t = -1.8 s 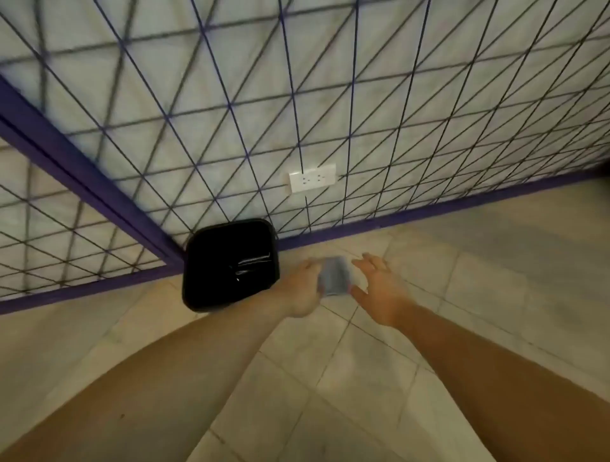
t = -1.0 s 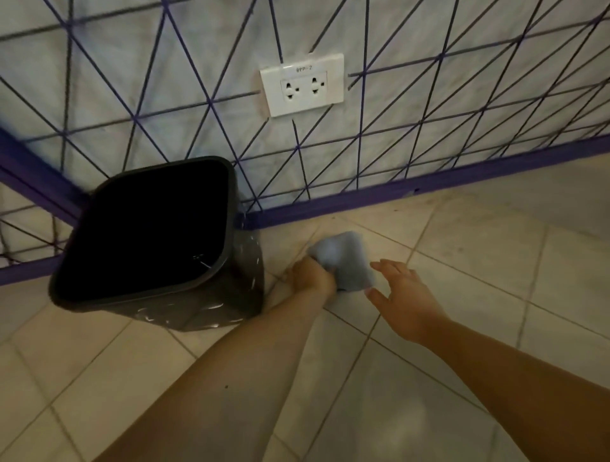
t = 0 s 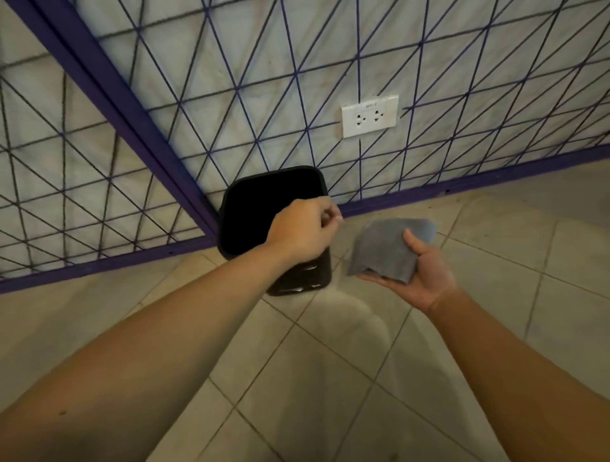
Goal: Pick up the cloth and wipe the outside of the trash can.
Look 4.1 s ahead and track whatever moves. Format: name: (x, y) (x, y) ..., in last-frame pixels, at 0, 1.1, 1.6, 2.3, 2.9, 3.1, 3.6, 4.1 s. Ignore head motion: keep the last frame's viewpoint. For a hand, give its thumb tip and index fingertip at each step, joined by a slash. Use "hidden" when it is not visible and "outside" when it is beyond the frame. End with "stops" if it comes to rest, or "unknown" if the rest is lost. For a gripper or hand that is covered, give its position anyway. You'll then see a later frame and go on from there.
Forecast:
gray-blue cloth: (387, 250) (337, 239) (332, 255) stops
left hand: (340, 218)/(340, 218) (334, 236)/(323, 264) (331, 229)/(318, 261) (329, 232)/(318, 261) (338, 238)/(316, 265) (335, 235)/(317, 264) (331, 233)/(318, 262) (333, 238)/(312, 264)
right hand: (399, 232)/(378, 236) (335, 243)/(318, 238) (333, 259)/(321, 249) (334, 252)/(320, 247) (330, 260)/(309, 253) (333, 259)/(309, 253) (332, 254)/(320, 244) (327, 256)/(306, 260)

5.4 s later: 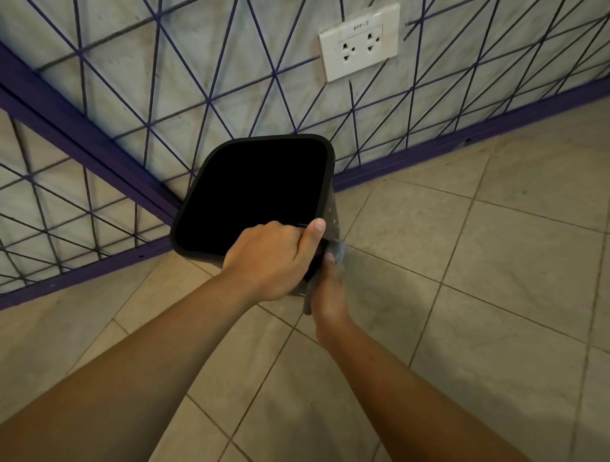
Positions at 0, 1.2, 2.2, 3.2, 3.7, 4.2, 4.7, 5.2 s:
gray-blue cloth: (332, 252) (339, 252) (339, 247) (336, 240) (336, 242) (358, 269) (352, 218) (352, 213)
black trash can: (261, 210) (261, 209) (261, 208) (261, 209) (262, 208) (273, 216) stops
left hand: (320, 220)/(299, 264) (316, 216)/(298, 261) (315, 215)/(296, 261) (314, 215)/(298, 259) (315, 217)/(299, 259) (324, 247)/(300, 276) (329, 241)/(319, 268) (327, 237)/(308, 274)
right hand: (327, 254)/(316, 250) (332, 253)/(323, 248) (334, 247)/(324, 243) (326, 249)/(316, 238) (330, 248)/(315, 243) (362, 263)/(350, 266) (341, 218)/(333, 215) (354, 210)/(336, 209)

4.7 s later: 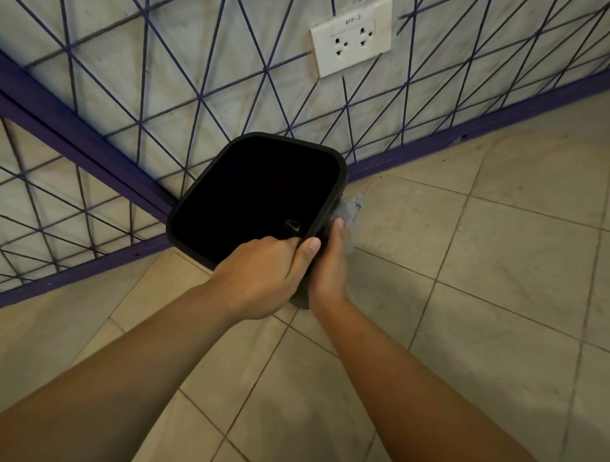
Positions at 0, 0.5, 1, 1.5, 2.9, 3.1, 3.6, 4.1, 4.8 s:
gray-blue cloth: (345, 215) (345, 211) (346, 213) (350, 207) (348, 208) (349, 206) (343, 214) (354, 220) (352, 228)
left hand: (318, 238)/(311, 265) (316, 234)/(299, 271) (317, 234)/(305, 266) (316, 232)/(301, 269) (318, 232)/(308, 266) (317, 232)/(299, 270) (319, 233)/(304, 266) (318, 236)/(297, 271) (317, 237)/(300, 271)
right hand: (334, 216)/(326, 213) (346, 207)/(329, 206) (338, 215)/(325, 210) (345, 210)/(326, 204) (340, 210)/(331, 206) (343, 213)/(328, 207) (329, 223)/(327, 211) (348, 223)/(331, 227) (343, 236)/(328, 242)

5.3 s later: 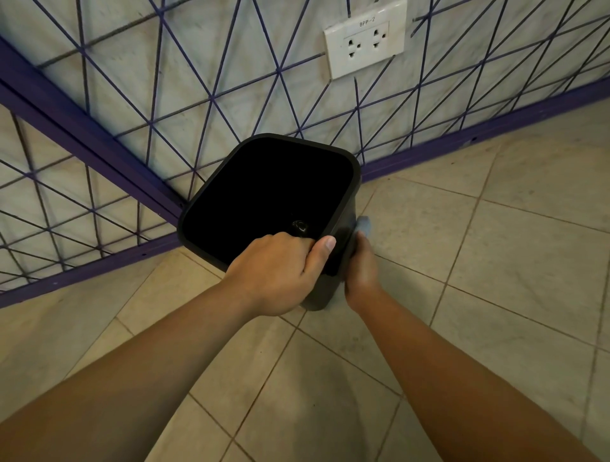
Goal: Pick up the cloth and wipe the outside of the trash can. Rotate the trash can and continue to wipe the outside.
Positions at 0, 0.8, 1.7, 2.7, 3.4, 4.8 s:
gray-blue cloth: (362, 229) (357, 210) (352, 230) (326, 283) (374, 186) (346, 279)
left hand: (333, 236)/(314, 271) (332, 229)/(318, 267) (326, 226)/(304, 273) (351, 246)/(300, 271) (341, 242)/(301, 265) (351, 236)/(324, 268)
right hand: (358, 233)/(343, 236) (346, 231)/(352, 210) (360, 239)/(335, 246) (325, 281)/(328, 266) (382, 183)/(368, 187) (326, 287)/(348, 282)

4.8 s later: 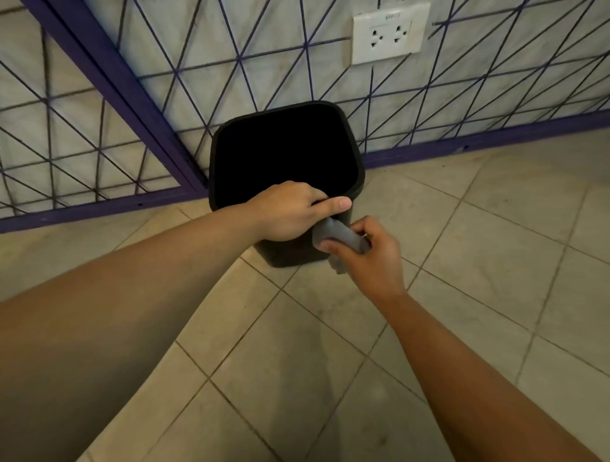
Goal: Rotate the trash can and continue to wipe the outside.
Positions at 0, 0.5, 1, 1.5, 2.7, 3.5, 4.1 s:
gray-blue cloth: (338, 238) (350, 263) (362, 239) (355, 211) (314, 265) (347, 263) (373, 247)
black trash can: (286, 178) (289, 180) (287, 179) (286, 178) (287, 180) (285, 183) (290, 194)
left hand: (350, 199)/(320, 226) (357, 198)/(322, 222) (358, 197)/(326, 225) (359, 194)/(327, 224) (354, 188)/(322, 226) (357, 185)/(321, 220) (380, 179)/(353, 178)
right hand: (320, 243)/(340, 240) (359, 251)/(366, 258) (364, 209)/(336, 208) (374, 209)/(335, 191) (368, 226)/(320, 231) (343, 261)/(360, 250) (378, 241)/(375, 243)

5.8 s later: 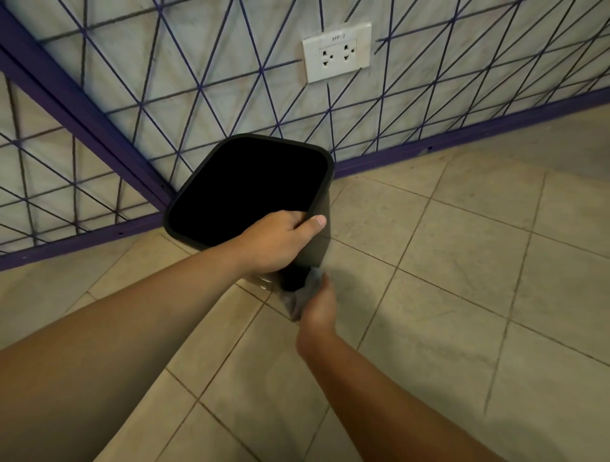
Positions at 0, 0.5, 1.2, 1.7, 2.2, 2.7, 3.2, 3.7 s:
gray-blue cloth: (304, 291) (358, 276) (354, 265) (344, 252) (324, 200) (320, 212) (316, 211) (314, 213)
black trash can: (258, 205) (272, 206) (271, 201) (259, 203) (256, 197) stops
left hand: (325, 216)/(321, 235) (273, 254)/(293, 236) (358, 220)/(330, 197) (311, 229)/(296, 237) (307, 220)/(296, 240) (308, 215)/(294, 241) (303, 211)/(288, 250) (304, 211)/(291, 251)
right hand: (322, 275)/(303, 274) (368, 268)/(368, 265) (361, 258)/(372, 255) (362, 236)/(345, 244) (322, 206)/(333, 191) (317, 217)/(323, 203) (312, 219)/(321, 198) (307, 225)/(318, 202)

